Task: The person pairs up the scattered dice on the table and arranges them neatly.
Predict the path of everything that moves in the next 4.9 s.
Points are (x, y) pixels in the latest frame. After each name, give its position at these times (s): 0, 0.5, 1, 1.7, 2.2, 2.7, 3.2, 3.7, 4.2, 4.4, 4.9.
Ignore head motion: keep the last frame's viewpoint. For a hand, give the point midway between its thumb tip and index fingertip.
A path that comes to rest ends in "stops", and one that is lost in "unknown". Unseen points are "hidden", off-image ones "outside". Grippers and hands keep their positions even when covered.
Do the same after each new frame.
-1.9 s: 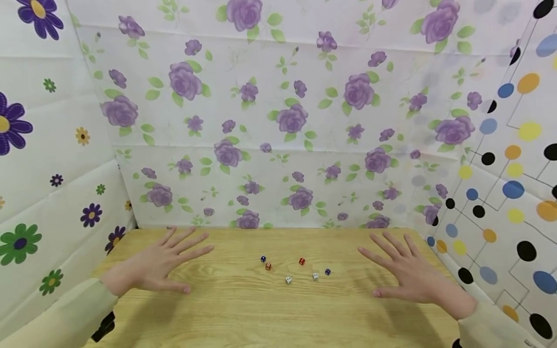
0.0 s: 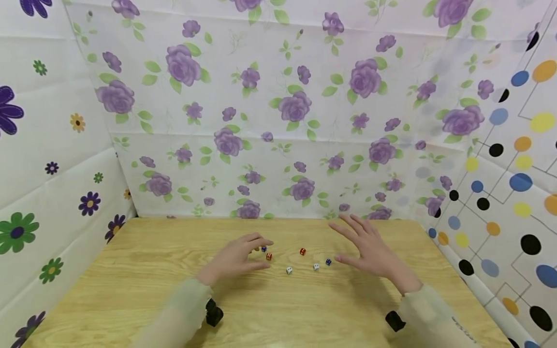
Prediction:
white die: (289, 271) (289, 271) (289, 271) (289, 269) (286, 272) (280, 285) (276, 294) (274, 301) (272, 308) (272, 311) (269, 318)
left hand: (268, 253) (282, 261) (285, 266) (286, 269) (282, 271) (277, 283) (273, 292) (271, 299) (269, 306) (268, 309) (266, 316)

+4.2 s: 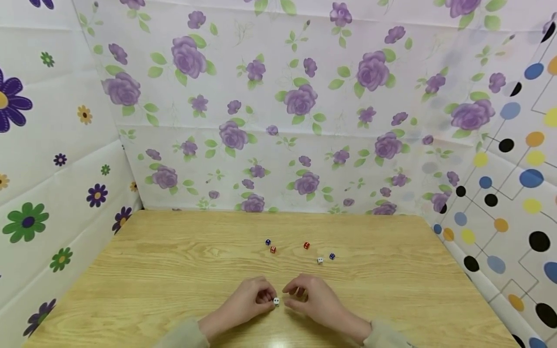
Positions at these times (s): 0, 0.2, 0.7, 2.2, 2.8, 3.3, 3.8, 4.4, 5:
left hand: (273, 299) (272, 301) (270, 308) stops
right hand: (281, 294) (279, 299) (274, 307) (272, 307) (279, 294) (309, 253) (316, 255) (316, 259) (315, 262)

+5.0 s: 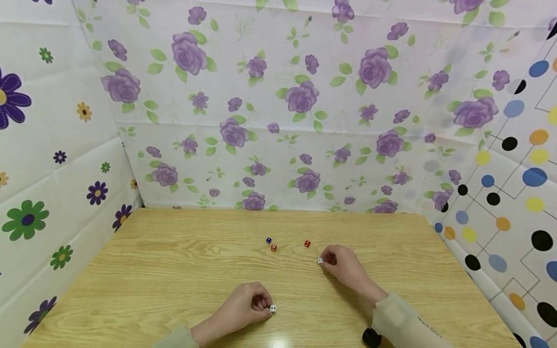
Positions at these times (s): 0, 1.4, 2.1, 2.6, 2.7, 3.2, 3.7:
white die: (320, 261) (293, 299) (287, 309) stops
right hand: (316, 260) (292, 297) (285, 307) (282, 307) stops

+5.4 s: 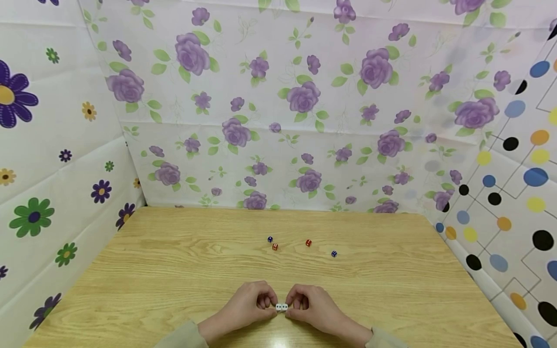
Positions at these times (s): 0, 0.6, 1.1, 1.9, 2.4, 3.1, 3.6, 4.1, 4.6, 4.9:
red die: (275, 246) (275, 246) (275, 246) (275, 246) (275, 247) (274, 249) (273, 250) (273, 266) (273, 281) (275, 285)
left hand: (273, 306) (273, 305) (271, 304) (275, 246) (272, 247) (272, 249) (270, 250) (270, 264) (270, 279) (271, 284)

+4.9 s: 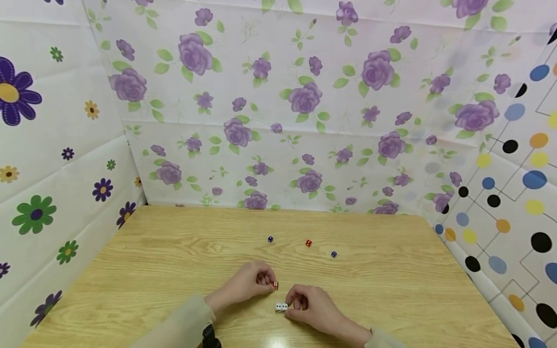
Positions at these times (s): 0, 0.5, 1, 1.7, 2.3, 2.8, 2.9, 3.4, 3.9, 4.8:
red die: (308, 243) (308, 243) (308, 243) (308, 243) (308, 243) (308, 243) (308, 243) (308, 242) (308, 243) (302, 257)
right hand: (282, 306) (282, 305) (282, 306) (282, 305) (283, 306) (295, 266) (299, 253) (305, 242) (304, 243) (299, 256)

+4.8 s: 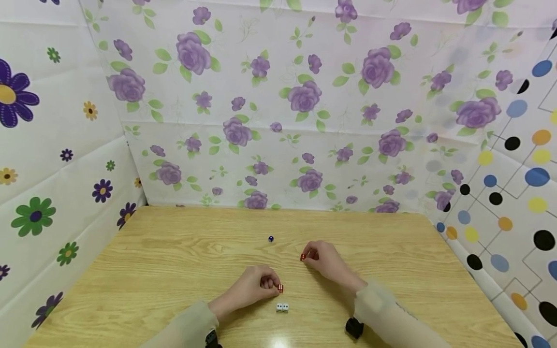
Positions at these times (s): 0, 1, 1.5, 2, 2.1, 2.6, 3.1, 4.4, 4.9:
red die: (303, 256) (290, 284) (287, 287) stops
right hand: (300, 256) (287, 282) (284, 286) stops

